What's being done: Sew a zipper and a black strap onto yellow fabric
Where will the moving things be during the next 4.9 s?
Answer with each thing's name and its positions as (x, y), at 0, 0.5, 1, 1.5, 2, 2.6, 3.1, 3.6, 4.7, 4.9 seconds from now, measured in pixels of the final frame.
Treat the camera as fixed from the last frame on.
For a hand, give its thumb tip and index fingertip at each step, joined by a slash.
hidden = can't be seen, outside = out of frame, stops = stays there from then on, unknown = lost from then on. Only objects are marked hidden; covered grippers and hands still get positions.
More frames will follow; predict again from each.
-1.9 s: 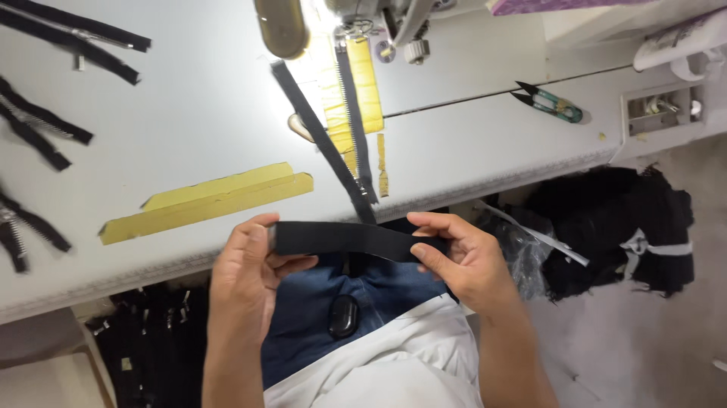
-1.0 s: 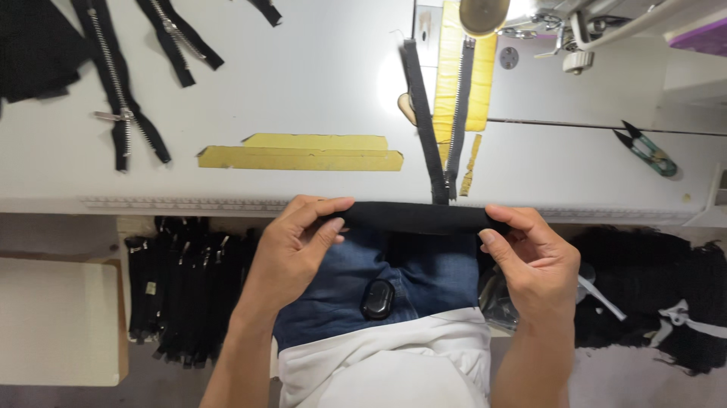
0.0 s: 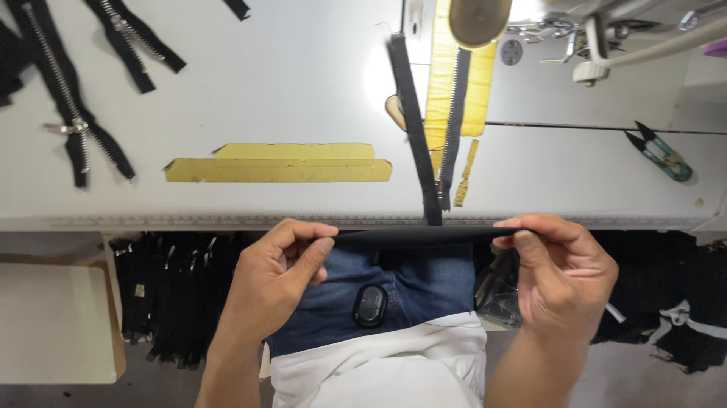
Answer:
black fabric strap: (420, 237) (427, 252) (462, 281) (449, 285) (440, 273) (492, 219) stops
left hand: (329, 245)/(337, 239) (357, 279)/(359, 268) (480, 299)/(483, 275) (447, 287)/(467, 284) (438, 275)/(452, 284) (490, 222)/(499, 234) (489, 222)/(497, 233) stops
right hand: (518, 234)/(525, 222) (496, 234)/(512, 214) (507, 284)/(537, 259) (500, 244)/(513, 216) (491, 234)/(512, 207) (518, 168)/(530, 143) (517, 170)/(512, 168) (489, 193)/(510, 163) (565, 193)/(564, 182) (504, 212)/(511, 192)

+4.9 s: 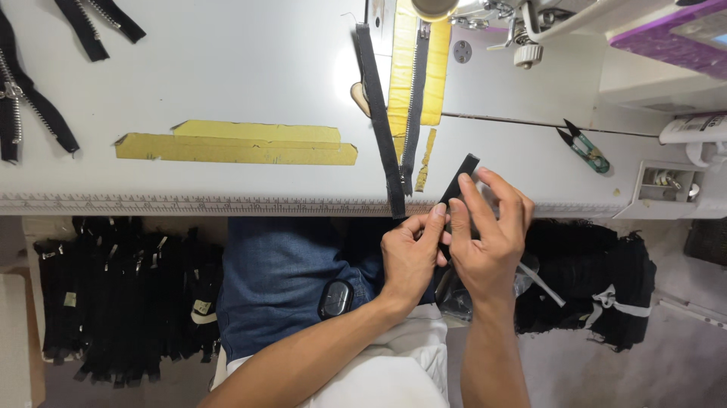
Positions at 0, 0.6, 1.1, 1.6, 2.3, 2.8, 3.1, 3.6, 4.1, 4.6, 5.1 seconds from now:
right hand: (458, 197)/(464, 178) (455, 186)/(463, 169) (453, 190)/(467, 176) (454, 185)/(464, 178) (452, 185)/(460, 180) (451, 187)/(461, 177) (455, 189)/(465, 176) (456, 190)/(463, 177) (452, 187)/(462, 178) (447, 190)/(460, 182) (464, 146)/(484, 143)

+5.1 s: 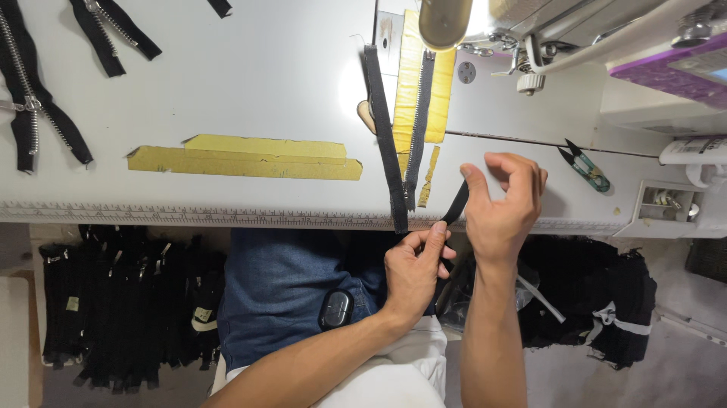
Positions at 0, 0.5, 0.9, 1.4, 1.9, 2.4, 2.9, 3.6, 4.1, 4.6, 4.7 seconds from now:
black fabric strap: (448, 220) (449, 234) (451, 245) (444, 187) (449, 207) (428, 240) (438, 221) (441, 221) (441, 215) (463, 174) (459, 174)
left hand: (442, 224)/(449, 236) (448, 240)/(456, 253) (449, 253)/(453, 262) (434, 229)/(438, 224) (422, 252)/(437, 239) (396, 275)/(423, 291) (411, 250)/(426, 274) (411, 255)/(412, 268) (414, 247)/(412, 262) (447, 213)/(452, 234) (446, 209)/(448, 238)
right hand: (465, 161)/(485, 158) (481, 229)/(464, 226) (473, 220)/(476, 212) (450, 99)/(458, 98) (505, 132)/(509, 134) (483, 168)/(490, 164) (490, 148)/(502, 138) (492, 145)/(505, 136) (490, 144)/(505, 136) (495, 89)/(508, 78) (492, 88)/(502, 76)

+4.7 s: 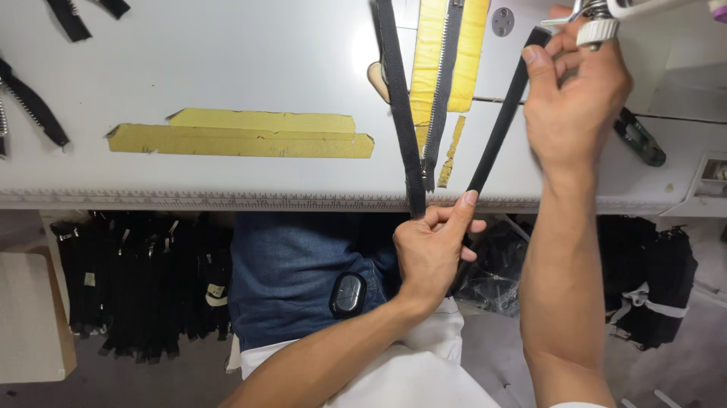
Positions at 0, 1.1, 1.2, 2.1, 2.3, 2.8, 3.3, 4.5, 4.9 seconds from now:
black fabric strap: (490, 153) (485, 166) (485, 169) (491, 169) (491, 167) (484, 176) (442, 148) (439, 130) (441, 135)
left hand: (473, 194)/(473, 227) (476, 204)/(446, 241) (476, 204)/(446, 242) (473, 217)/(455, 258) (467, 218)/(446, 243) (463, 224)/(441, 248) (444, 235)/(433, 275) (449, 40)/(449, 47) (459, 41)/(455, 47)
right hand: (536, 46)/(552, 30) (494, 135)/(529, 52) (489, 151)/(530, 50) (491, 134)/(529, 60) (517, 73)/(536, 54) (524, 71)/(544, 57) (457, 39)/(472, 4) (495, 30)/(490, 18) (472, 49)/(482, 25)

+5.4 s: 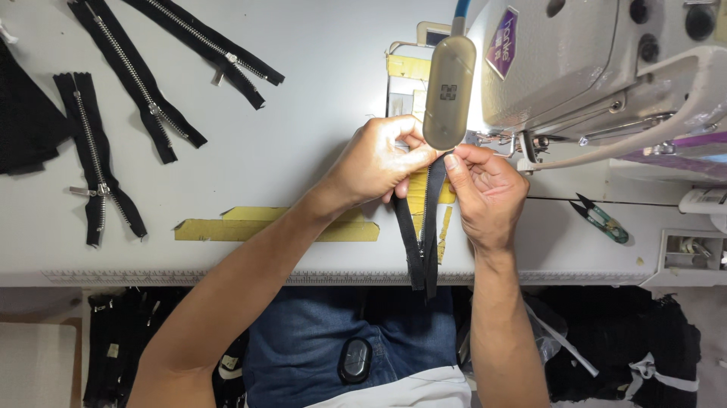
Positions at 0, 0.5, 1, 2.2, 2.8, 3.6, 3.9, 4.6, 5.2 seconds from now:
black fabric strap: (431, 224) (435, 224) (432, 203) (427, 223) (430, 221) (426, 214) (426, 215) (419, 216) (429, 218)
left hand: (438, 151)/(440, 152) (437, 151)/(422, 149) (435, 149)/(425, 156) (434, 137)/(426, 139) (422, 148)/(423, 143) (424, 156)/(430, 135) (421, 153)/(427, 132) (418, 162)/(413, 143) (425, 157)/(428, 136)
right hand: (448, 157)/(451, 149) (433, 207)/(464, 170) (431, 211)/(431, 200) (436, 169)/(429, 158) (435, 168)/(431, 160) (436, 166)/(431, 160) (438, 167)/(432, 160) (429, 160)/(425, 158) (437, 165)/(433, 162)

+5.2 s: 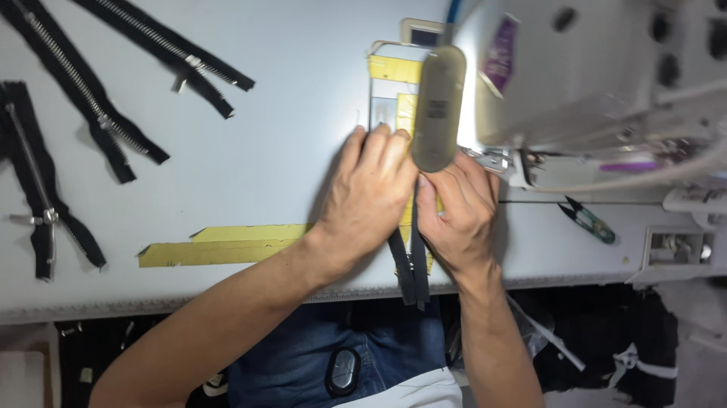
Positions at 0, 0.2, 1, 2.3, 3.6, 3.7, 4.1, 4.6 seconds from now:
black fabric strap: (417, 232) (423, 235) (423, 237) (418, 211) (436, 235) (435, 235) (431, 230) (429, 228)
open black metal-toothed zipper: (406, 230) (406, 230) (406, 230) (393, 207) (408, 225) stops
left hand: (411, 167)/(414, 145) (409, 171)/(417, 146) (411, 170)/(421, 150) (409, 258)/(418, 231) (443, 288)/(454, 299) (443, 292)/(451, 307) (435, 298)/(455, 306) (433, 304)/(445, 308)
right hand: (425, 175)/(420, 172) (428, 173)/(424, 167) (429, 171)/(425, 164) (416, 278)/(429, 262) (437, 315)/(449, 326) (438, 317)/(452, 328) (482, 348)/(498, 348) (476, 318)/(483, 314)

